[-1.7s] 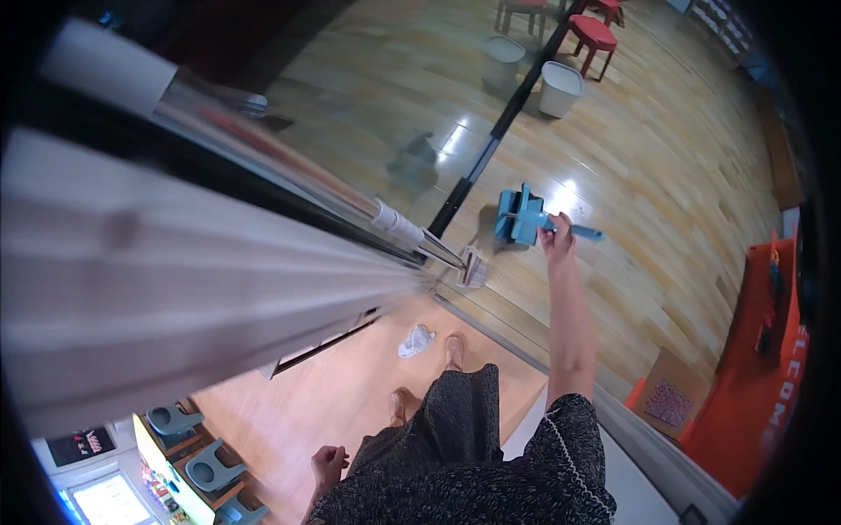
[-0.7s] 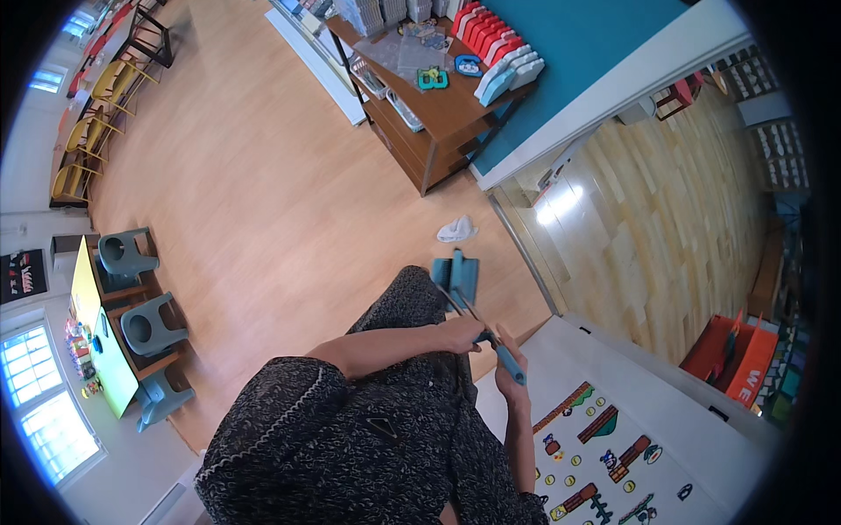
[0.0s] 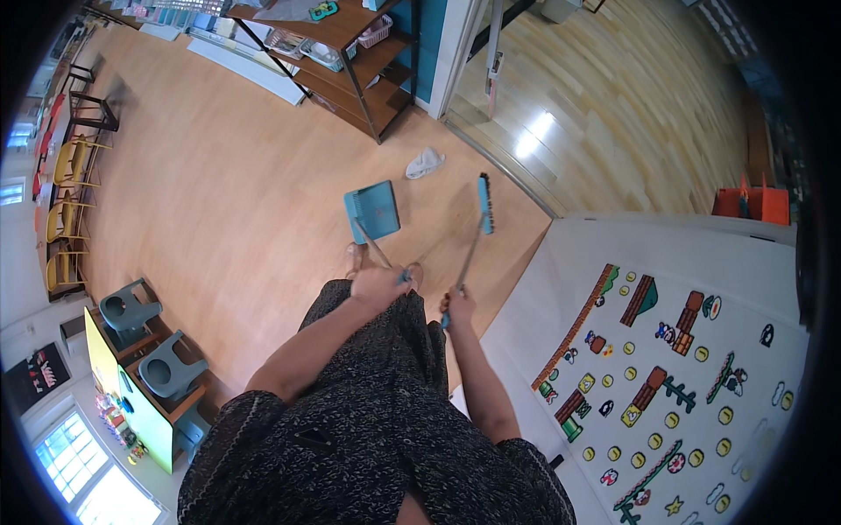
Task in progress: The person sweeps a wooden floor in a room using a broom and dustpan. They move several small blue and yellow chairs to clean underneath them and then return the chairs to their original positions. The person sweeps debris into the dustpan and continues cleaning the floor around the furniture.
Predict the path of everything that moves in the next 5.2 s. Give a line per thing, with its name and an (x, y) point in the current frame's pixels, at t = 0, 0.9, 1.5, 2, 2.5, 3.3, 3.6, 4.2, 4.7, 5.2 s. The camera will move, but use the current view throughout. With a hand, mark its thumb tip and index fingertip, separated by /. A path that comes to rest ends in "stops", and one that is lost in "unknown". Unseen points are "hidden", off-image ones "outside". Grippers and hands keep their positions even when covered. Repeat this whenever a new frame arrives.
blue broom with metal handle: (485, 203) (440, 202) (508, 290) (441, 337) (387, 277) (316, 151) (321, 144) (288, 117) (277, 108) (248, 119)
blue long-handled dustpan: (372, 211) (279, 225) (331, 242) (343, 245) (302, 208) (225, 175) stops
left hand: (404, 283)/(400, 278) (239, 259)/(237, 257) (255, 252)/(253, 249) (270, 237)/(268, 232) (235, 204)/(235, 201) (179, 195)/(179, 194) (180, 202)/(181, 197) stops
right hand: (454, 286)/(456, 284) (378, 313)/(390, 307) (438, 356)/(434, 352) (339, 399)/(351, 396) (300, 313)/(315, 313) (262, 229)/(276, 222) (258, 224)/(275, 219) (247, 193)/(262, 183) (244, 200)/(257, 188) (234, 224)/(241, 209)

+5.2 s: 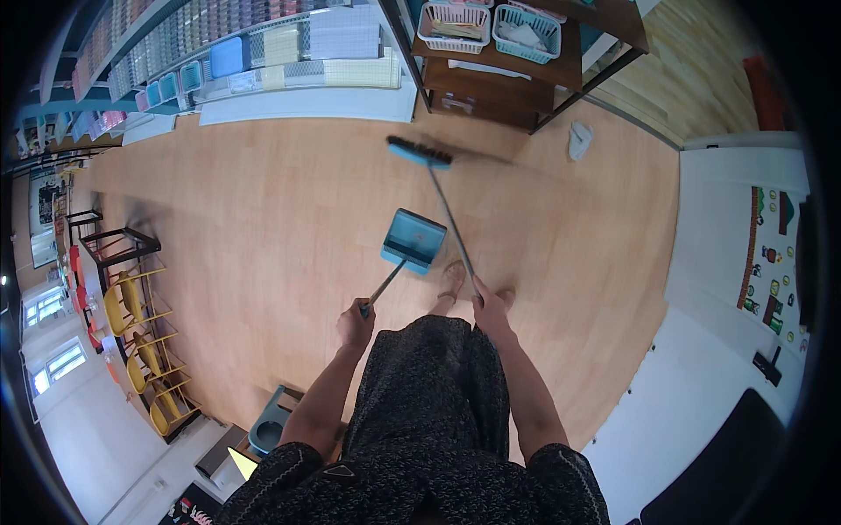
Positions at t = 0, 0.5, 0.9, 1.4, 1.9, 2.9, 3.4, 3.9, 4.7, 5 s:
blue broom with metal handle: (419, 154) (475, 182) (531, 170) (516, 226) (577, 342) (567, 415) (661, 354) (563, 424) (649, 397) (551, 439)
blue long-handled dustpan: (414, 241) (425, 239) (437, 244) (446, 259) (482, 301) (583, 361) (606, 380) (611, 372) (599, 373) (593, 377)
left hand: (372, 306)/(366, 303) (371, 302)/(366, 300) (364, 301)/(359, 297) (365, 301)/(359, 298) (401, 337)/(393, 331) (530, 365)/(526, 358) (582, 378)/(581, 371) (586, 373)/(585, 366) (586, 360)/(585, 355) (587, 363)/(586, 357)
right hand: (475, 296)/(477, 274) (451, 318)/(463, 299) (484, 317)/(502, 297) (474, 372)/(486, 351) (509, 433)/(514, 423) (492, 457)/(497, 455) (600, 387)/(606, 383) (491, 457)/(497, 457) (590, 419)/(594, 416) (476, 463)/(481, 462)

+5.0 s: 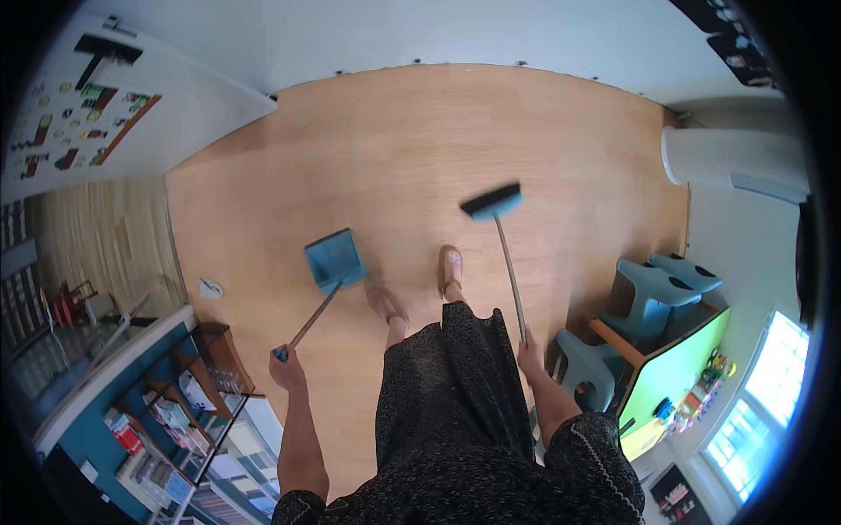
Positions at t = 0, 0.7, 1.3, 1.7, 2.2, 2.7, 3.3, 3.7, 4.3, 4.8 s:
blue broom with metal handle: (493, 202) (435, 103) (555, 250) (567, 160) (584, 94) (616, 213) (628, 99) (624, 230) (653, 100) (656, 219)
blue long-handled dustpan: (335, 261) (360, 255) (444, 194) (481, 158) (499, 123) (531, 109) (584, 113) (613, 116) (621, 111) (642, 102)
left hand: (288, 346)/(284, 350) (305, 334)/(302, 338) (367, 260)/(355, 270) (403, 197)/(388, 209) (428, 147)/(421, 163) (480, 104)/(462, 117) (550, 101)/(550, 109) (586, 90)/(584, 99) (600, 80)/(588, 80) (628, 80)/(619, 79)
right hand: (519, 337)/(526, 322) (503, 206)/(500, 190) (547, 374)/(554, 361) (559, 316)/(567, 299) (582, 198)/(582, 191) (585, 320)/(588, 316) (629, 190)/(627, 182) (610, 323)/(608, 320) (655, 177)/(652, 172) (655, 284)/(651, 282)

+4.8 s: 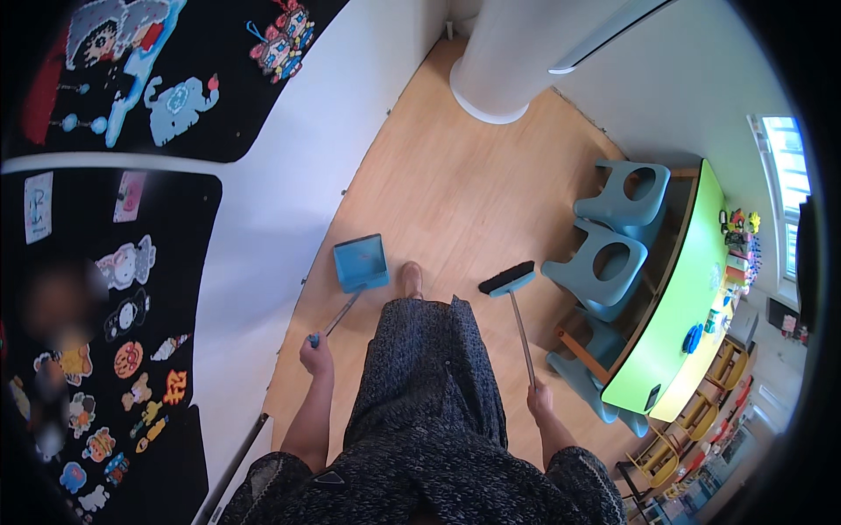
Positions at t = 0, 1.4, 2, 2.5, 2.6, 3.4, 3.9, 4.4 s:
blue broom with metal handle: (509, 280) (554, 107) (569, 168) (598, 161) (596, 162) (548, 162) (496, 297) (541, 301)
blue long-handled dustpan: (360, 264) (403, 177) (419, 169) (421, 171) (418, 171) (402, 206) (396, 206) (413, 211)
left hand: (320, 332)/(319, 339) (373, 221)/(369, 228) (406, 172)/(396, 179) (401, 171)/(392, 182) (396, 172)/(386, 183) (362, 229)/(357, 229) (359, 240)/(338, 216) (520, 224)/(531, 197)
right hand: (529, 386)/(531, 374) (596, 218)/(596, 209) (551, 279)/(550, 276) (563, 248)/(561, 245) (559, 243)/(558, 240) (508, 273)/(512, 267) (432, 407)/(440, 400) (462, 392)/(469, 389)

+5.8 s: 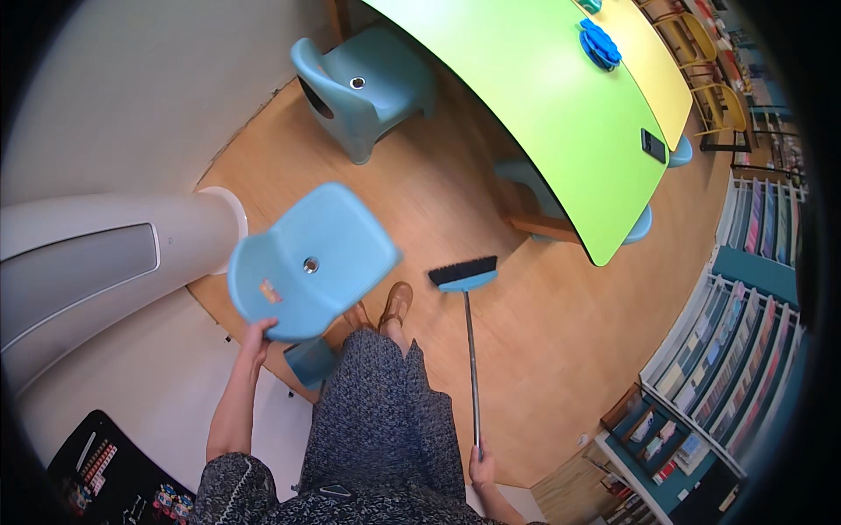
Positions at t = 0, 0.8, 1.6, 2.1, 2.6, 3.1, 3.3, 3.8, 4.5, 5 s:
blue broom with metal handle: (464, 274) (433, 175) (448, 151) (382, 66) (395, 27) (424, 46) (441, 32) (432, 111) (419, 169) (368, 37)
small blue plastic chair: (313, 262) (268, 298) stops
small blue plastic chair: (360, 89) (360, 89) (311, 117) (250, 163) (251, 169) (253, 174) (254, 167) (254, 169) (252, 163) (251, 160)
left hand: (273, 319)/(269, 308) (248, 241)/(231, 242) (268, 143)/(266, 148) (209, 192)/(189, 203) (197, 200)/(193, 206) (190, 217)/(190, 218) (191, 211)/(192, 214) (195, 206)/(190, 215) (202, 198)/(194, 205) (205, 194)/(196, 203)
right hand: (475, 449)/(482, 438) (485, 362)/(493, 347) (521, 327)/(526, 312) (467, 195)/(474, 183) (447, 95)/(452, 95) (481, 153)/(493, 150) (478, 100)/(480, 103) (470, 249)/(482, 243) (449, 325)/(458, 318) (421, 135)/(427, 128)

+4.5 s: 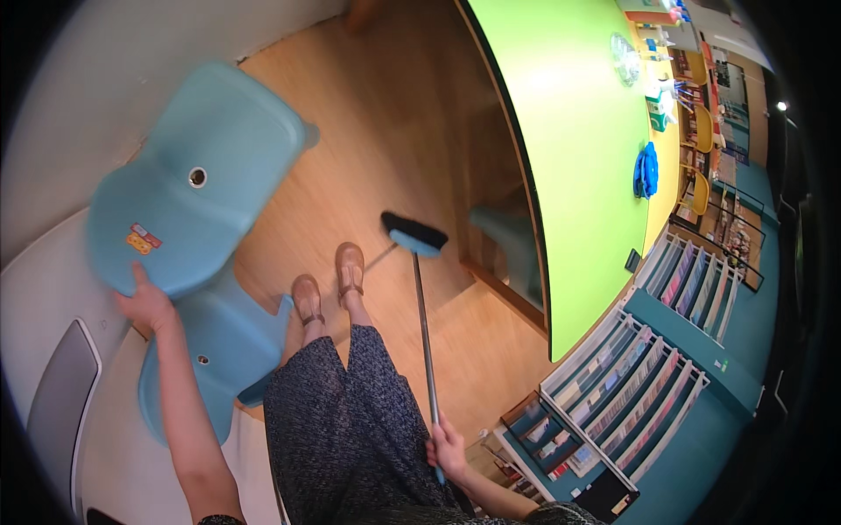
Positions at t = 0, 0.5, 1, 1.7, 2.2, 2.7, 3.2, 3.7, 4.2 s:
blue broom with metal handle: (415, 235) (415, 41) (411, 244) (384, 167) (445, 261) (317, 61) (338, 171) (443, 315) (423, 300)
small blue plastic chair: (197, 181) (194, 178) (195, 177) (196, 185) (207, 206) (195, 320) (202, 354) (352, 139) (402, 66)
left hand: (133, 261)/(122, 266) (136, 253)/(124, 262) (145, 250)/(135, 252) (144, 275)/(147, 276) (177, 318)/(170, 308) (165, 506)/(146, 473) outside/(157, 512) (294, 214)/(282, 204) (457, 52)/(418, 66)
right hand: (437, 426)/(439, 411) (439, 211)/(443, 196) (479, 415)/(481, 397) (448, 367)/(451, 349) (462, 453)/(465, 440) (415, 295)/(417, 273) (432, 363)/(431, 347) (458, 465)/(457, 466) (459, 448)/(458, 447)

